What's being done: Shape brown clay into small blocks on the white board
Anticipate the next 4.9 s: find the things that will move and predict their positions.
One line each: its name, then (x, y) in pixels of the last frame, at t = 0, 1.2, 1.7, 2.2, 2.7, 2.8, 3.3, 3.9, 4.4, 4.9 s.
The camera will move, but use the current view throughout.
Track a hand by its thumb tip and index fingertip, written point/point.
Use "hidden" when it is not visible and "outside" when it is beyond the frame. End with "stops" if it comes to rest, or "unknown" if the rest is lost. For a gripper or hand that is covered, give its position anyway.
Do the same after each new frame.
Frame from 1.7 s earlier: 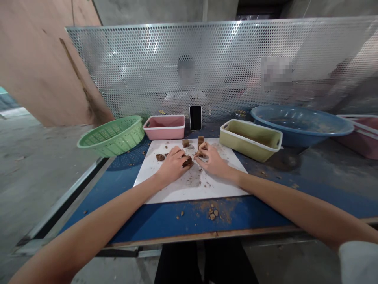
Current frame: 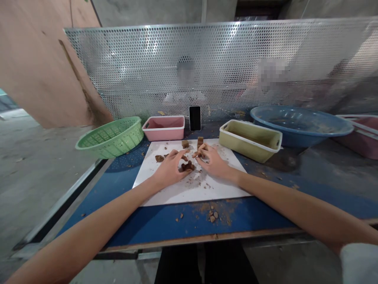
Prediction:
kneaded brown clay piece: hidden (167, 157) (167, 151) (184, 161) (187, 164) (186, 164) (187, 165) (188, 165) (188, 165) (180, 157)
left hand: (192, 169)/(190, 151) (166, 152)/(166, 150) (172, 156)/(170, 153) (190, 165)/(189, 161) (189, 164)/(190, 164) (189, 164)/(189, 165) (190, 165)/(190, 165) (190, 165)/(189, 167) (190, 166)/(190, 167) (184, 158)/(184, 162)
right hand: (196, 158)/(194, 158) (196, 158)/(193, 158) (195, 159)/(192, 159) (190, 169)/(194, 165) (189, 171)/(193, 167) (189, 171)/(193, 167) (191, 171)/(193, 169) (194, 168)/(194, 169) (192, 171)/(195, 169) (194, 160)/(196, 162)

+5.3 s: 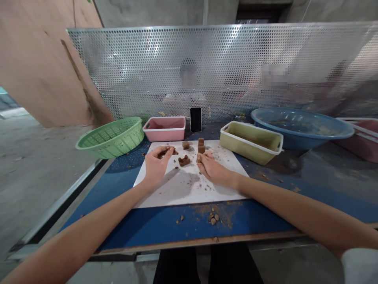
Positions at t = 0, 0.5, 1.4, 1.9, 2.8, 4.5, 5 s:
left hand: (173, 148)/(173, 150) (173, 149)/(173, 151) (175, 150)/(175, 151) (175, 150)/(175, 152) (176, 151)/(176, 153) (163, 150)/(190, 140) (167, 145)/(190, 131)
right hand: (196, 163)/(196, 166) (198, 158)/(196, 157) (195, 166)/(197, 166) (196, 167)/(198, 170) (197, 163)/(199, 167) (169, 163)/(164, 136) (199, 143)/(198, 124)

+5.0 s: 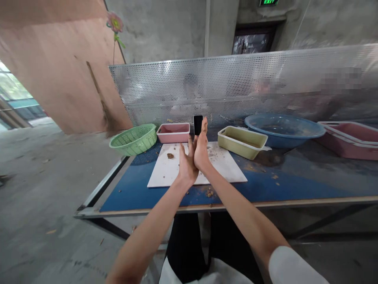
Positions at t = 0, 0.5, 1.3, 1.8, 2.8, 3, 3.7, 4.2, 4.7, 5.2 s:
left hand: (179, 140)/(193, 132) (181, 137)/(193, 128) (190, 145)/(191, 143) (187, 144)/(192, 146) (189, 150)/(185, 144) (189, 148)/(185, 142) (189, 152)/(189, 146) (189, 153)/(187, 147) (190, 151)/(190, 146) (189, 148)/(189, 146)

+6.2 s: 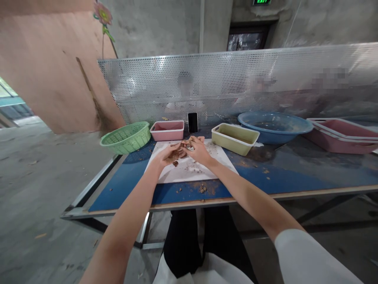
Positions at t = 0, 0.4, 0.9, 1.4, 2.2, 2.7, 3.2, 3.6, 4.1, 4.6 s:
kneaded brown clay piece: (184, 146) (184, 147) (183, 143) (168, 147) stops
left hand: (181, 144)/(181, 144) (181, 145)/(181, 143) (180, 140)/(181, 141) (168, 140)/(167, 139) (167, 143)/(166, 139) stops
right hand: (181, 147)/(181, 144) (181, 147)/(180, 146) (184, 144)/(181, 140) (189, 139)/(188, 136) (186, 138)/(193, 148) (184, 145)/(186, 144) (184, 144)/(186, 147) (184, 144)/(185, 150) (183, 150)/(183, 145) (180, 156)/(181, 153)

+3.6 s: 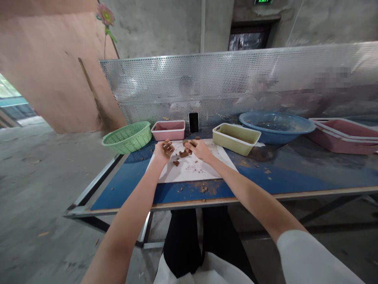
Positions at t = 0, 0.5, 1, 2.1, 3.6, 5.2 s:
left hand: (168, 144)/(167, 140) (168, 143)/(167, 140) (168, 144)/(167, 140) (167, 144)/(167, 141) (181, 153)/(179, 145) (181, 150)/(177, 146)
right hand: (185, 144)/(186, 149) (184, 149)/(184, 145) (181, 155)/(181, 153) (182, 153)/(183, 155) (183, 156)/(186, 160) (220, 131)/(228, 142)

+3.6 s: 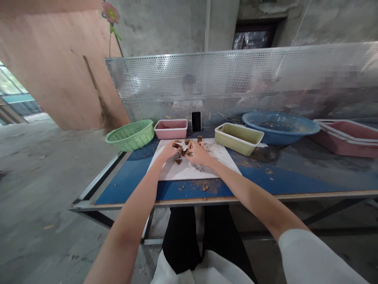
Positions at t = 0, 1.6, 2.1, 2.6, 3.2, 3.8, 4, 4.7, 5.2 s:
kneaded brown clay piece: (177, 145) (176, 145) (176, 144) (177, 145) (175, 144) (173, 141) (184, 143) stops
left hand: (183, 151)/(182, 144) (183, 148)/(179, 144) (184, 148)/(181, 146) (185, 150)/(183, 147) (181, 145)/(181, 144) (178, 142)/(178, 141) (185, 143)/(184, 145) (188, 144)/(188, 145) (185, 146)/(185, 149)
right hand: (185, 154)/(188, 158) (223, 130)/(231, 142) (223, 129)/(231, 139) (195, 143)/(196, 147) (186, 151)/(186, 153) (184, 152)/(182, 148) (188, 143)/(190, 137) stops

